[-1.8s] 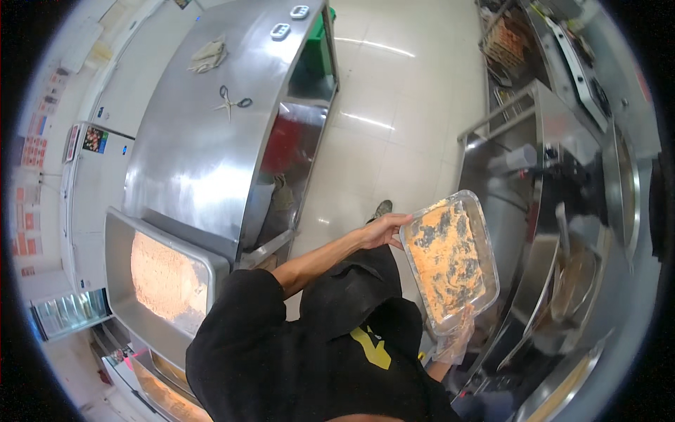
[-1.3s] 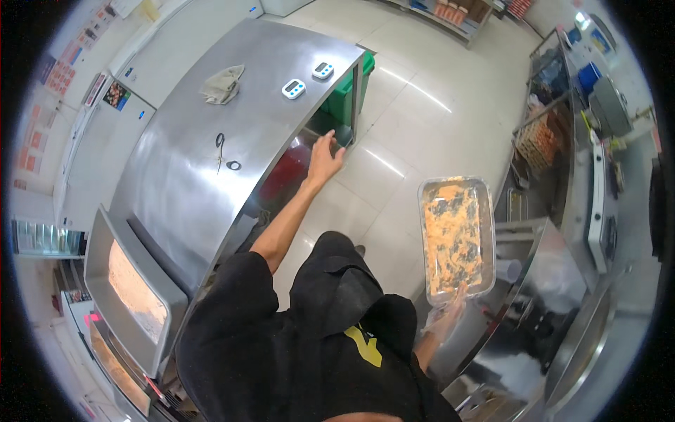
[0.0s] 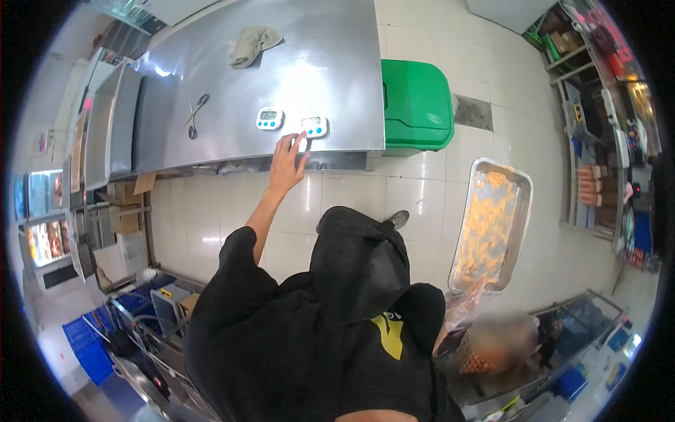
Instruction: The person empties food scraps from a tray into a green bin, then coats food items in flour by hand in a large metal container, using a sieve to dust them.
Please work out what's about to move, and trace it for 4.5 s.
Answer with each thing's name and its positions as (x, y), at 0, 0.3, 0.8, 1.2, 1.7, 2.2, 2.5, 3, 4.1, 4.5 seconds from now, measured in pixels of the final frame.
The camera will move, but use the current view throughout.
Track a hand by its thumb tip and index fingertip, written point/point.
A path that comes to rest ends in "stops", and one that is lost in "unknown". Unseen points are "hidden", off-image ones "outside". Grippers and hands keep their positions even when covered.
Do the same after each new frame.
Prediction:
shallow metal tray: (491, 226) (510, 193) (524, 154) (522, 150) (506, 129) (462, 105) (430, 93) (428, 76) (482, 107) (480, 46)
plastic liner with orange food scraps: (487, 226) (503, 193) (516, 157) (517, 158) (500, 136) (459, 109) (427, 97) hidden (445, 99) hidden
green bin lid: (416, 104) (416, 104) (416, 104) (398, 107) (410, 92) (396, 76) (402, 72) (397, 77) (416, 87) (419, 95)
left hand: (307, 154)/(304, 132) (307, 154)/(302, 132) (369, 149)/(361, 124) (423, 148)/(422, 156) (428, 159)/(425, 153) (407, 151)/(398, 143) (410, 146)/(403, 139) (411, 149)/(410, 140) (423, 151)/(421, 144) (438, 175)/(432, 153)
right hand: (473, 296)/(479, 285) (504, 264)/(507, 253) (522, 211)/(532, 201) (528, 203)/(533, 192) (534, 159)/(527, 156) (492, 111)/(492, 110) (443, 91)/(443, 92) (433, 70)/(434, 68) (496, 146)/(496, 144) (531, 113)/(514, 100)

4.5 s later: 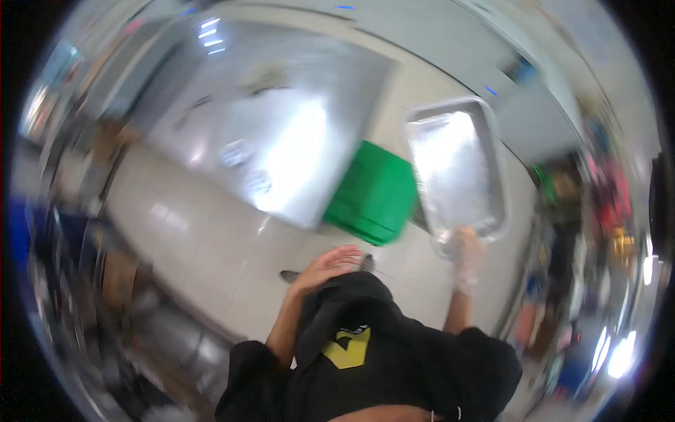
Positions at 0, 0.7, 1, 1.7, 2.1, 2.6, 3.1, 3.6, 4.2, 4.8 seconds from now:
shallow metal tray: (457, 172) (138, 187) (97, 181) (55, 164) (55, 123) (91, 60) (126, 40) (112, 46) stops
left hand: (351, 269)/(358, 248) (129, 216)/(134, 208) (98, 201)/(103, 200) (55, 176)/(58, 176) (52, 136)/(55, 135) (84, 69)/(87, 68) (119, 50)/(122, 49) (91, 60)/(97, 57) (55, 146)/(51, 150) (59, 146)/(57, 155)
right hand: (475, 248)/(465, 231) (178, 183)/(178, 179) (116, 168)/(117, 161) (81, 129)/(84, 133) (75, 116)/(77, 118) (74, 99)/(78, 98) (78, 92)/(86, 89) (83, 80)/(88, 75) (60, 89)/(63, 86) (49, 130)/(51, 130)

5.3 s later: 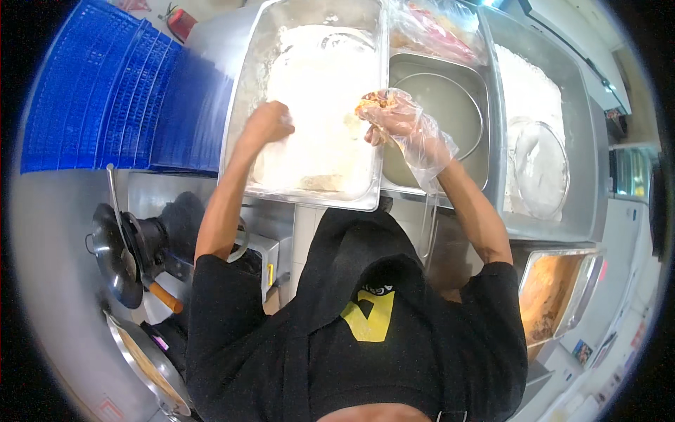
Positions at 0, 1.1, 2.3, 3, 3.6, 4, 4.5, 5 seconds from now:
round flour-dusted sieve: (539, 169) (539, 169) (541, 175) (526, 63) (268, 38) (263, 2) (249, 5) (263, 21)
clear plastic bag with red print: (436, 30) (446, 23) (419, 26) stops
left hand: (288, 127)/(285, 119) (415, 21)/(420, 8) (207, 69)/(208, 49) (262, 68)/(273, 56) (223, 62)/(222, 57) (217, 22)/(217, 21) (207, 24)/(207, 22) (222, 31)/(225, 27)
right hand: (372, 114)/(366, 117) outside (569, 184)/(573, 185) (597, 79)/(588, 69) (363, 14)/(359, 17) (319, 44)/(326, 38) (290, 112)/(283, 107) (357, 71)/(359, 72)

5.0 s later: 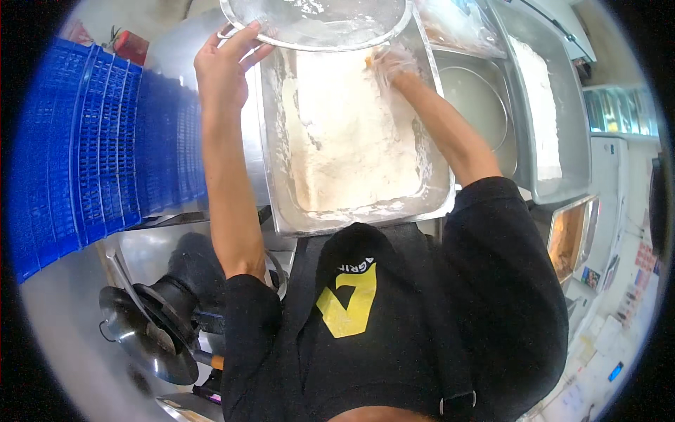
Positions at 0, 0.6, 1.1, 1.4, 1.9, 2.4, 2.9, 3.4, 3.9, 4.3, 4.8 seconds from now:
round flour-dusted sieve: (316, 11) (325, 16) (317, 15) (338, 16) (322, 26) (324, 35) (342, 58) (351, 67) (331, 74) (330, 74) (334, 66)
left hand: (262, 21)/(253, 16) (270, 26)/(265, 22) (270, 25)/(264, 21) (281, 26)/(275, 21) (271, 38)/(265, 32) (276, 47)/(270, 41) (309, 60)/(295, 47) (307, 72)/(299, 45) (290, 72)/(286, 51) (296, 72)/(290, 46) (297, 75)/(291, 43)
right hand: (378, 65)/(379, 65) (374, 85)/(373, 85) (334, 162)/(323, 147) (364, 78)/(361, 63) (330, 162)/(316, 160) (404, 140)/(391, 127) (378, 164)/(378, 161) (335, 157)/(333, 142) (314, 186)/(310, 180) (323, 173)/(306, 180) (364, 111)/(352, 95)

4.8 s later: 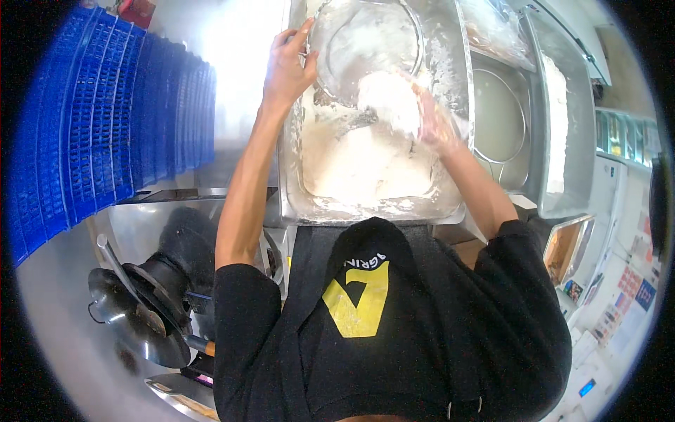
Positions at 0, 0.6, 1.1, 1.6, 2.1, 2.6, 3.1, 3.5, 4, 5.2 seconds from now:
right hand: (391, 103)/(377, 84) (397, 136)/(400, 138) (322, 170)/(317, 154) (334, 159)/(313, 164) (395, 82)/(378, 77) (409, 147)/(412, 149) (359, 161)/(353, 166) (339, 150)/(328, 141) (330, 162)/(321, 162) (379, 59)/(374, 41)

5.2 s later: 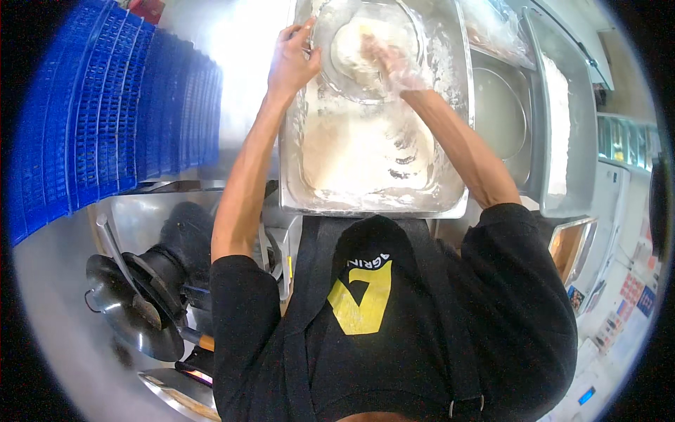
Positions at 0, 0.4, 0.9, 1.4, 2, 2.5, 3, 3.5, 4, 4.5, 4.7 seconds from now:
right hand: (376, 56)/(372, 39) (328, 153)/(322, 145) (372, 156)/(371, 156) (345, 164)/(339, 159) (326, 178)/(318, 164) (321, 166)/(315, 166) (386, 121)/(383, 101) (385, 63)/(379, 54) (362, 158)/(356, 151) (337, 178)/(331, 169) (330, 154)/(328, 147)

